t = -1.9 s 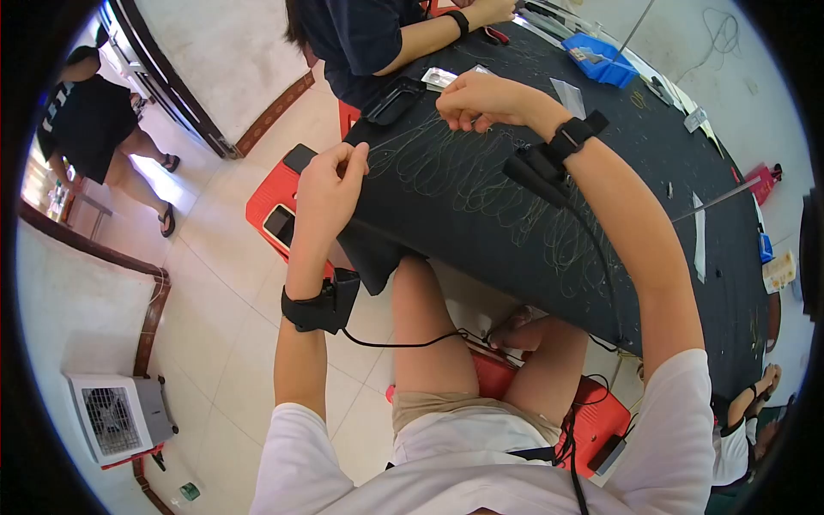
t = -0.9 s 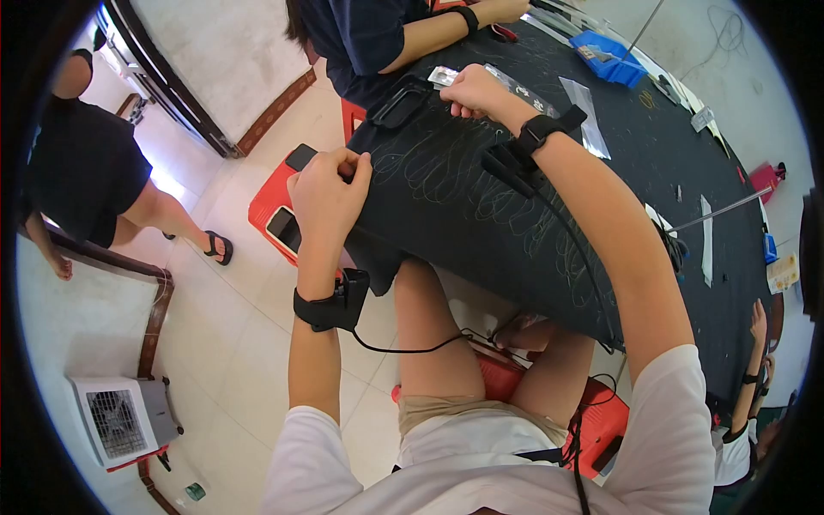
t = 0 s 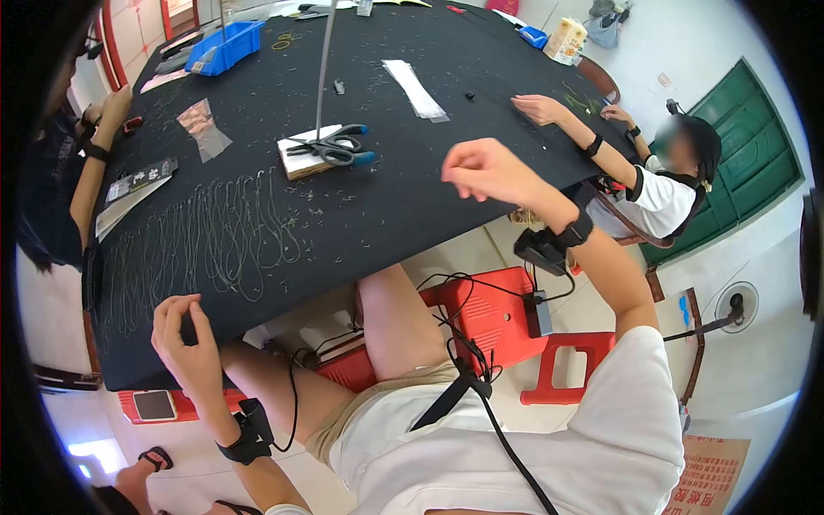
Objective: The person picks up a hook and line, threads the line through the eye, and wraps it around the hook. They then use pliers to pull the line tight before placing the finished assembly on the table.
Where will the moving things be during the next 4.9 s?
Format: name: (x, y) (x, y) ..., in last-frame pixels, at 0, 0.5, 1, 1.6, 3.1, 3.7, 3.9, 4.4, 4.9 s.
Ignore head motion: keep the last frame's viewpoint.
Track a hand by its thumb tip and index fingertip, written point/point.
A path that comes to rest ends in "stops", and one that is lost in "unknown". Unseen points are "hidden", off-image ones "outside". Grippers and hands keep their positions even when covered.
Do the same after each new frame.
thin green fishing line with hook: hidden hidden (548, 124) (480, 136) (283, 107) (274, 109) (274, 108) (272, 109) (268, 111)
left hand: (191, 306)/(192, 302) (237, 279)/(239, 274) (241, 257)/(243, 251) (290, 198)/(299, 178) (267, 128)/(282, 124) unknown
right hand: (449, 174)/(449, 181) (546, 137)/(554, 146) (556, 122)/(559, 132) (516, 96)/(526, 115) (299, 144)/(282, 142) (295, 155)/(279, 154) (290, 159)/(280, 157) (288, 160)/(280, 159) (291, 153)/(282, 152)

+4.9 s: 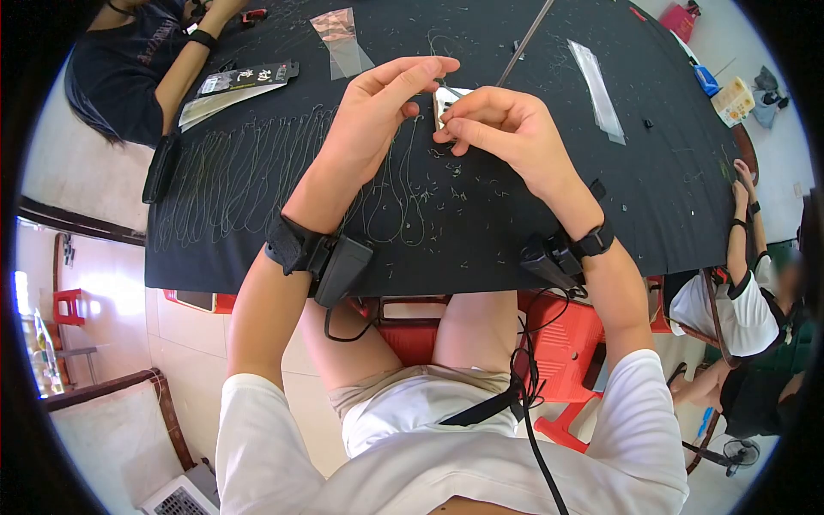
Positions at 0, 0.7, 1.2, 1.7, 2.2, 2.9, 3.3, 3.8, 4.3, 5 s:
thin green fishing line with hook: (442, 54) (465, 74) (462, 76) (464, 76) (464, 82) (465, 81) (462, 79) (470, 79) (467, 80) (464, 83)
left hand: (426, 70)/(445, 66) (445, 91)/(457, 88) (446, 89)/(459, 87) (444, 90)/(455, 88) (449, 96)/(460, 95) (448, 90)/(457, 98) (465, 109)/(468, 110) (461, 105)/(467, 110) (451, 94)/(458, 97) (453, 102)/(458, 99)
right hand: (460, 123)/(446, 115) (480, 101)/(466, 91) (479, 101)/(465, 94) (480, 100)/(467, 93) (478, 106)/(464, 100) (483, 101)/(475, 93) (481, 102)/(473, 94) (487, 95)/(478, 89) (484, 97)/(475, 91) (477, 105)/(470, 100)

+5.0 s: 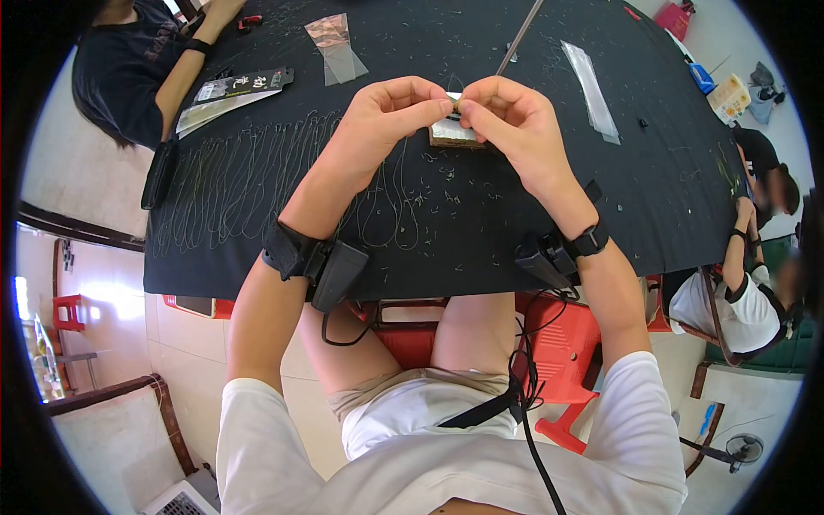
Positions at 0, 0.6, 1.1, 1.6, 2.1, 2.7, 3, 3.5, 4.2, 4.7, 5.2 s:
thin green fishing line with hook: (455, 88) (446, 93) (442, 96) (443, 98) (442, 99) (442, 99) (467, 129) (462, 153) (457, 137) stops
left hand: (444, 107)/(449, 103) (429, 90)/(438, 93) (428, 91)/(438, 91) (430, 95)/(438, 94) (428, 91)/(435, 93) (421, 88)/(431, 91) (453, 156)/(452, 157) (441, 136)/(436, 139) (439, 100)/(441, 95) (442, 103)/(443, 100) (443, 108)/(444, 103)
right hand: (467, 109)/(460, 104) (460, 114)/(447, 108) (456, 116)/(443, 112) (454, 117)/(441, 114) (454, 120)/(440, 116) (462, 115)/(450, 111) (491, 87)/(481, 81) (472, 103)/(462, 100) (458, 112)/(451, 109) (459, 115)/(457, 112) (459, 117)/(459, 114)

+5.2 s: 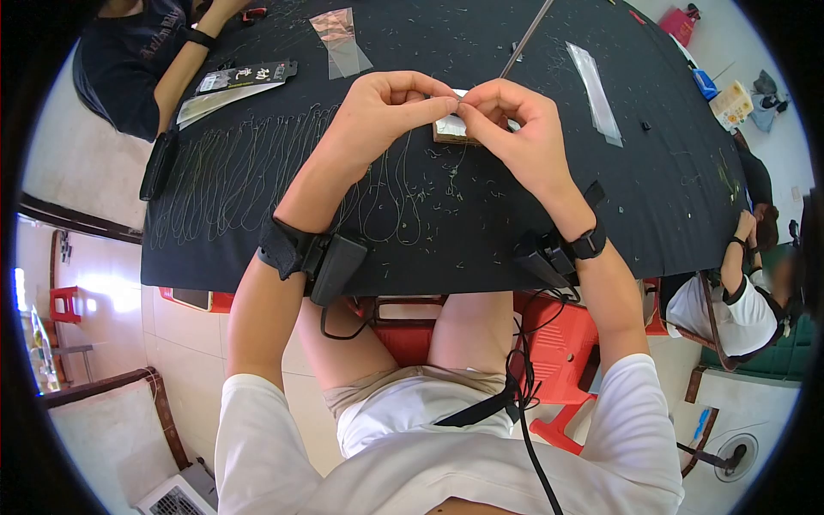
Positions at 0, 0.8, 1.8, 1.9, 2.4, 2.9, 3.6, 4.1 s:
left hand: (449, 103)/(450, 99) (444, 104)/(447, 106) (449, 107)/(450, 104) (451, 105)/(450, 103) (447, 113)/(451, 117) (448, 102)/(454, 96) (449, 107)/(449, 112) (446, 119)/(440, 131)

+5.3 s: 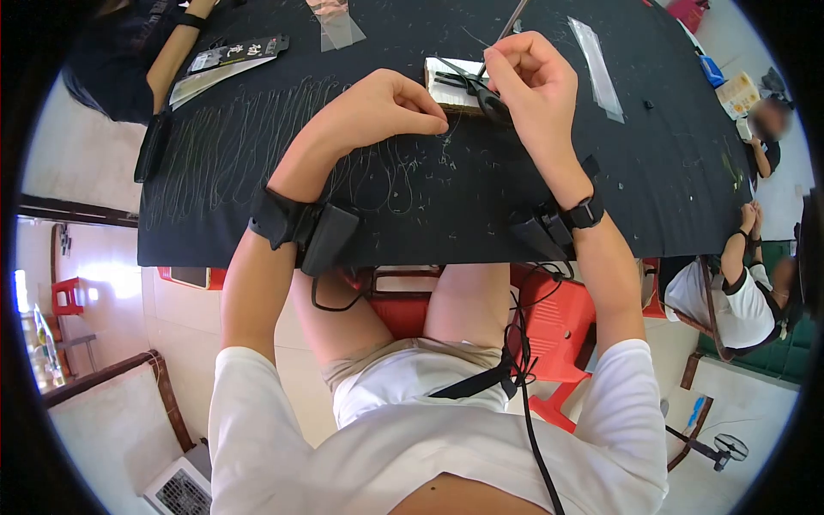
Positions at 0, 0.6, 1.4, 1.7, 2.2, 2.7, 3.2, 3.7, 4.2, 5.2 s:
thin green fishing line with hook: (467, 93) (478, 77) (458, 66) (455, 69) (452, 70) (454, 69) (455, 72) stops
left hand: (442, 128)/(439, 123) (453, 123)/(445, 121) (429, 45)/(435, 50) (426, 41)/(435, 44) (424, 38)/(434, 40) (426, 39)/(436, 45) (430, 38)/(441, 44) (446, 63)/(457, 55) (449, 64)/(452, 59) (448, 70)/(454, 67)
right hand: (487, 58)/(491, 58) (493, 57)/(499, 57) (474, 68)/(475, 67) (469, 71)/(467, 71) (466, 73)/(461, 73) (466, 73)/(459, 73) (468, 74)/(460, 73) (478, 67)/(476, 63) stops

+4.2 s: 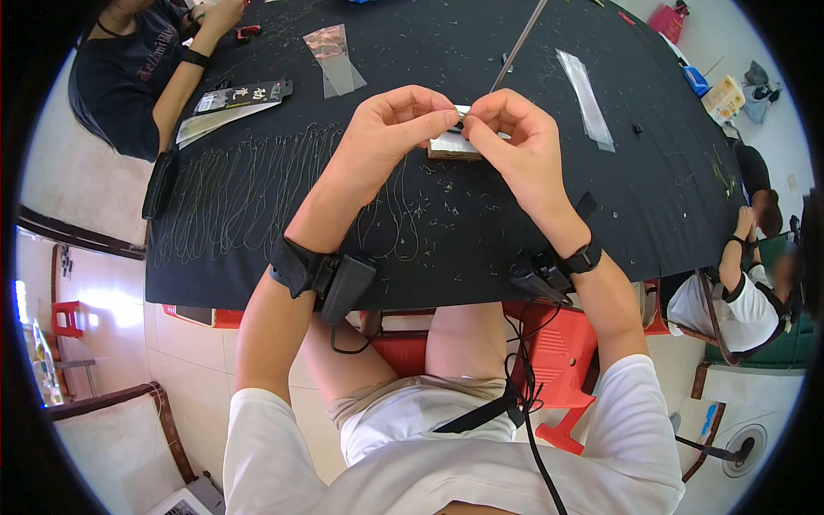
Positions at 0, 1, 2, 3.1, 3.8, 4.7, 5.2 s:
left hand: (448, 117)/(450, 111) (447, 122)/(452, 118) (446, 115)/(449, 115) (446, 110)/(452, 121) (446, 113)/(452, 115) (443, 110)/(453, 111) (433, 102)/(447, 110)

